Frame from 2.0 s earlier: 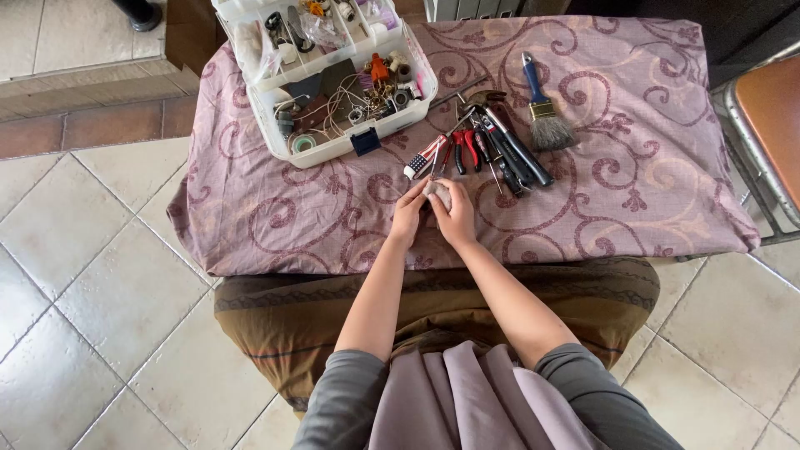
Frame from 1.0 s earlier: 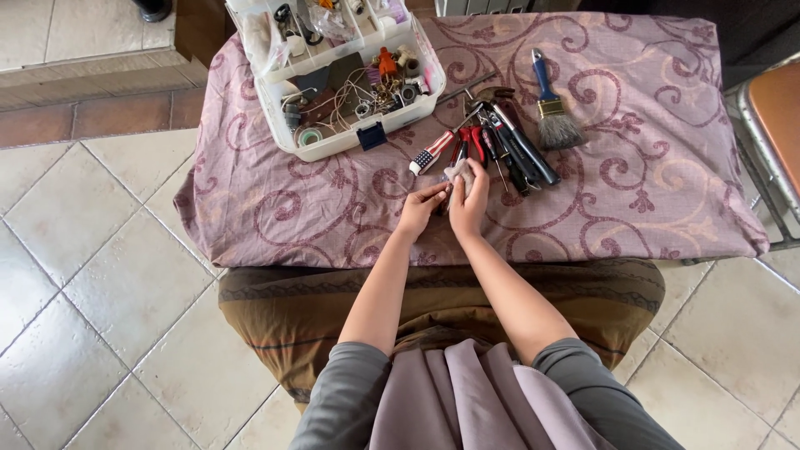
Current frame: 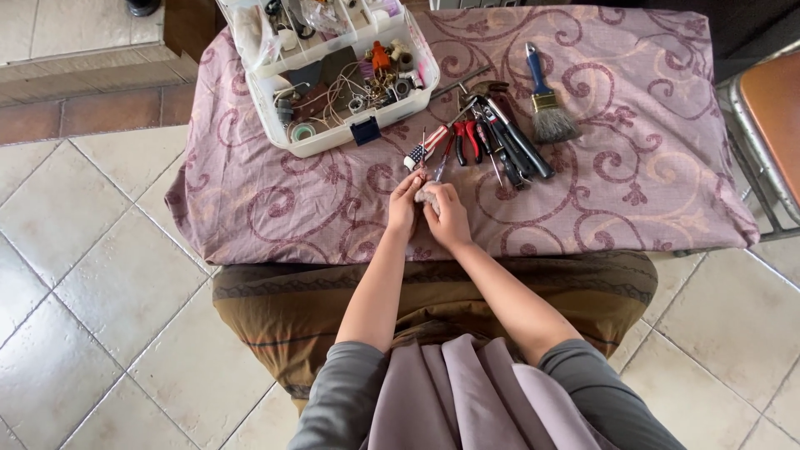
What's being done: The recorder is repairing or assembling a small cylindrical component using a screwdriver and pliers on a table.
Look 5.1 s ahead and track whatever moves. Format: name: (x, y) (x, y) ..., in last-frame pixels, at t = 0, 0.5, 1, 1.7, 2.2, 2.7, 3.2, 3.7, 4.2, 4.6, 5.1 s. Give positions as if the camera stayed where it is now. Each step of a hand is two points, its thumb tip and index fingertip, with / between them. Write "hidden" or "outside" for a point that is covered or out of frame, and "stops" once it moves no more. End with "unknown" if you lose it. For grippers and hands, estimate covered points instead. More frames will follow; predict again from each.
thin dark-handled screwdriver: (424, 171) (429, 170) (448, 180) (422, 188) stops
small grey wiping rag: (426, 195) (437, 183) (471, 159) (445, 182) (444, 180) (436, 186) (452, 177) (429, 191) stops
left hand: (418, 178)/(423, 168) (424, 180)/(429, 169) (438, 184)/(446, 178) (416, 201)/(421, 184) stops
right hand: (427, 201)/(428, 188) (435, 184)/(440, 174) (465, 160)/(474, 151) (437, 185)/(442, 175) (438, 187)/(439, 171) (436, 195)/(431, 175) (458, 179)/(462, 164) (430, 197)/(430, 181) (432, 196)/(430, 181) (438, 191)/(436, 175) (435, 196)/(429, 181)

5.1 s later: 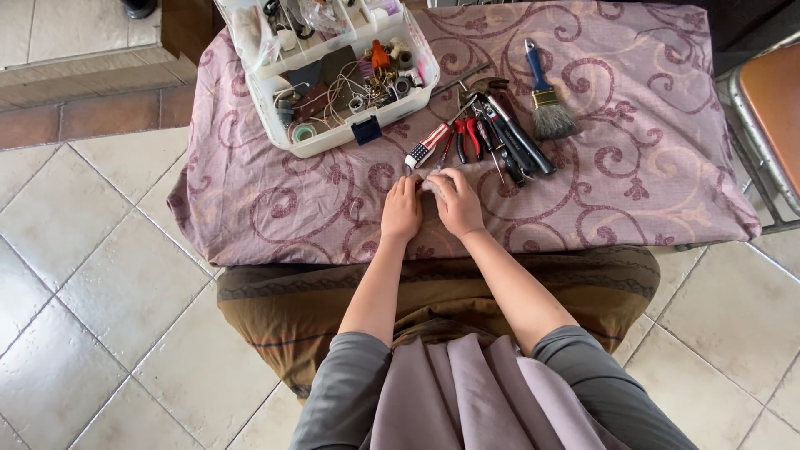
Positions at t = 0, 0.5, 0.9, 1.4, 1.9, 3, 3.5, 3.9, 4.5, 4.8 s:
thin dark-handled screwdriver: (420, 184) (425, 184) (418, 186) (418, 185) (417, 186) (340, 85) (346, 88) (350, 92) (355, 83) (385, 83)
small grey wiping rag: (432, 185) (443, 175) (428, 185) (444, 172) (439, 175) (356, 69) (364, 79) (383, 72) (394, 59) (392, 77)
left hand: (416, 194)/(416, 177) (414, 186)/(411, 186) (414, 193)/(413, 177) (414, 191)/(413, 182) (412, 195)/(411, 182) (334, 89)/(336, 78) (338, 94)/(339, 85) (341, 95)/(339, 98) (347, 94)/(344, 92) (380, 99)/(381, 94)
right hand: (436, 192)/(430, 177) (446, 182)/(444, 167) (431, 193)/(425, 179) (440, 183)/(435, 171) (437, 185)/(433, 168) (369, 75)/(354, 60) (368, 87)/(358, 71) (372, 68)/(372, 66) (389, 54)/(396, 49) (386, 76)/(391, 66)

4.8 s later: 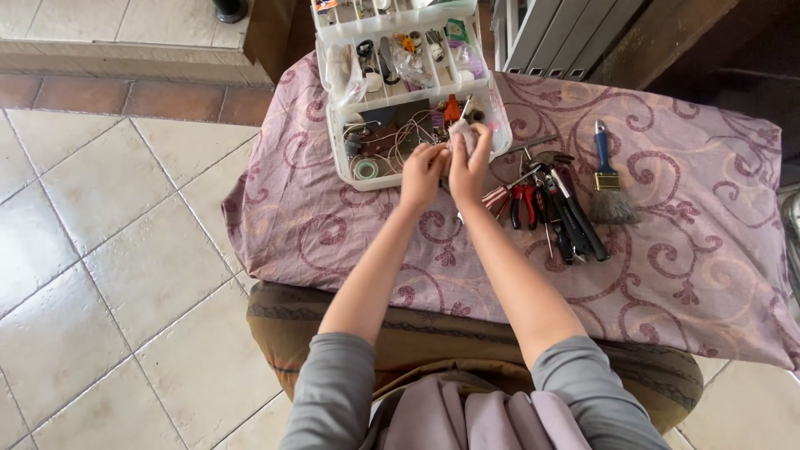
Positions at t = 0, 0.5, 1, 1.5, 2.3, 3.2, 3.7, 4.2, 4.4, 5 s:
thin dark-handled screwdriver: (454, 138) (467, 216) (456, 211) (459, 215) (450, 218) (461, 224) (462, 222) (464, 230) (476, 239) (459, 219)
small grey wiping rag: (462, 135) (478, 211) (464, 237) (469, 239) (461, 246) (467, 246) (472, 246) (474, 247) (492, 239) (469, 244)
left hand: (445, 152)/(447, 147) (462, 225)/(465, 216) (452, 219)/(457, 210) (454, 226)/(460, 218) (446, 228)/(452, 221) (453, 232)/(460, 223) (457, 235)/(463, 230) (460, 237)/(466, 232) (466, 246)/(470, 239) (452, 230)/(459, 223)
right hand: (457, 133)/(464, 124) (473, 207)/(480, 200) (462, 240)/(468, 230) (468, 241)/(476, 230) (462, 247)/(469, 233) (463, 252)/(470, 240) (472, 244)/(480, 233) (470, 248)/(476, 236) (489, 240)/(497, 230) (464, 246)/(468, 233)

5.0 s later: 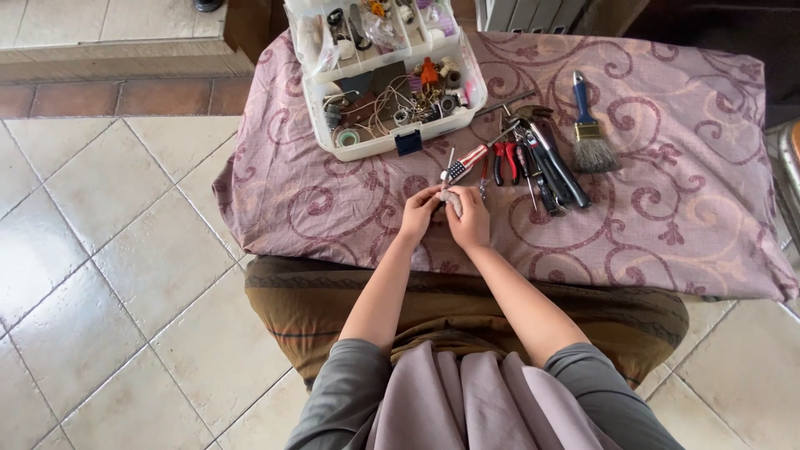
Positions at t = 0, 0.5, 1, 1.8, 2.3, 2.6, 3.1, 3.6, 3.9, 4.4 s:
thin dark-handled screwdriver: (445, 181) (436, 175) (435, 171) (439, 175) (452, 186) (437, 176) (452, 187) (448, 178) (480, 199) (467, 188)
small grey wiping rag: (451, 200) (444, 185) (442, 190) (443, 192) (460, 180) (444, 197) (462, 180) (452, 194) (494, 186) (470, 201)
left hand: (439, 193)/(446, 186) (435, 188)/(440, 180) (434, 184)/(436, 174) (436, 188)/(439, 178) (444, 201)/(448, 188) (436, 189)/(437, 178) (443, 199)/(445, 187) (442, 193)/(443, 183) (471, 212)/(476, 200) (459, 198)/(465, 187)
right hand: (447, 203)/(450, 189) (442, 185)/(444, 173) (439, 190)/(441, 180) (438, 195)/(441, 181) (463, 179)/(474, 168) (441, 194)/(444, 187) (464, 179)/(476, 168) (450, 195)/(455, 182) (495, 186)/(503, 175) (469, 204)/(473, 191)

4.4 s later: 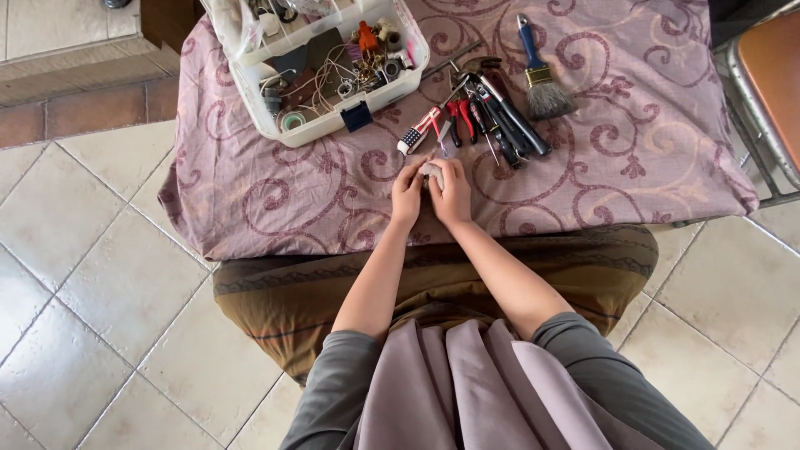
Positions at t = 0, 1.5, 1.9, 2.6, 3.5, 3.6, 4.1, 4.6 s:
thin dark-handled screwdriver: (429, 159) (442, 169) (426, 165) (420, 157) (437, 164) (440, 166) (416, 155) (434, 162)
small grey wiping rag: (432, 172) (449, 162) (434, 166) (433, 179) (444, 170) (451, 164) (427, 169) (438, 170)
left hand: (423, 171)/(426, 158) (437, 182)/(439, 170) (427, 177)/(431, 168) (420, 168)/(422, 156) (430, 178)/(434, 164) (431, 180)/(436, 166) (418, 173)/(418, 154) (429, 173)/(431, 160)
right hand: (432, 176)/(433, 161) (452, 163)/(456, 151) (437, 165)/(437, 152) (433, 178)/(437, 166) (439, 171)/(445, 160) (451, 162)/(455, 152) (429, 170)/(430, 157) (437, 170)/(440, 157)

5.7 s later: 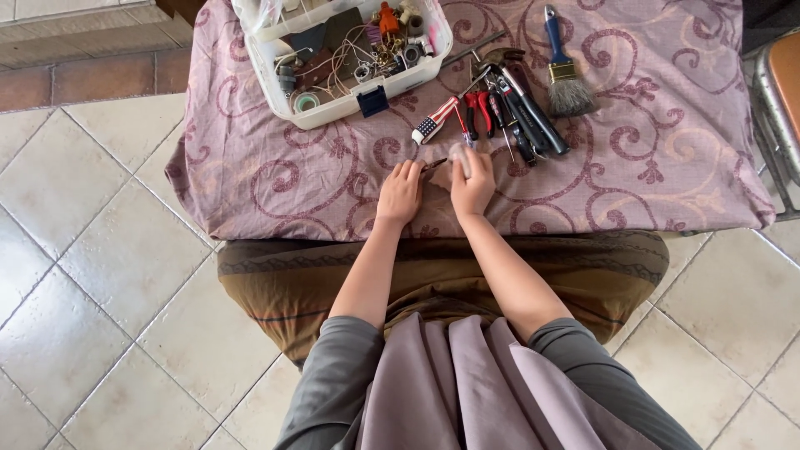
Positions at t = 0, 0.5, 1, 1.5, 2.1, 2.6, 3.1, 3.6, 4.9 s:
thin dark-handled screwdriver: (431, 166) (430, 161) (426, 163) (428, 160) (429, 160) (430, 167) (425, 144) (445, 150) (446, 165)
small grey wiping rag: (459, 155) (451, 162) (443, 165) (462, 154) (459, 155) (452, 160) (433, 163) (450, 149) (460, 142)
left hand: (417, 181)/(420, 161) (418, 175)/(424, 154) (417, 173)/(421, 154) (416, 177)/(422, 150) (417, 176)/(425, 153) (423, 173)/(423, 167) (422, 153)/(433, 149) (439, 167)/(446, 157) (445, 170)/(450, 155)
right hand: (456, 157)/(462, 146) (450, 160)/(459, 148) (444, 164)/(447, 154) (458, 154)/(465, 143) (452, 157)/(459, 146) (449, 158)/(458, 149) (431, 168)/(434, 157) (445, 148)/(452, 146) (453, 138)/(460, 131)

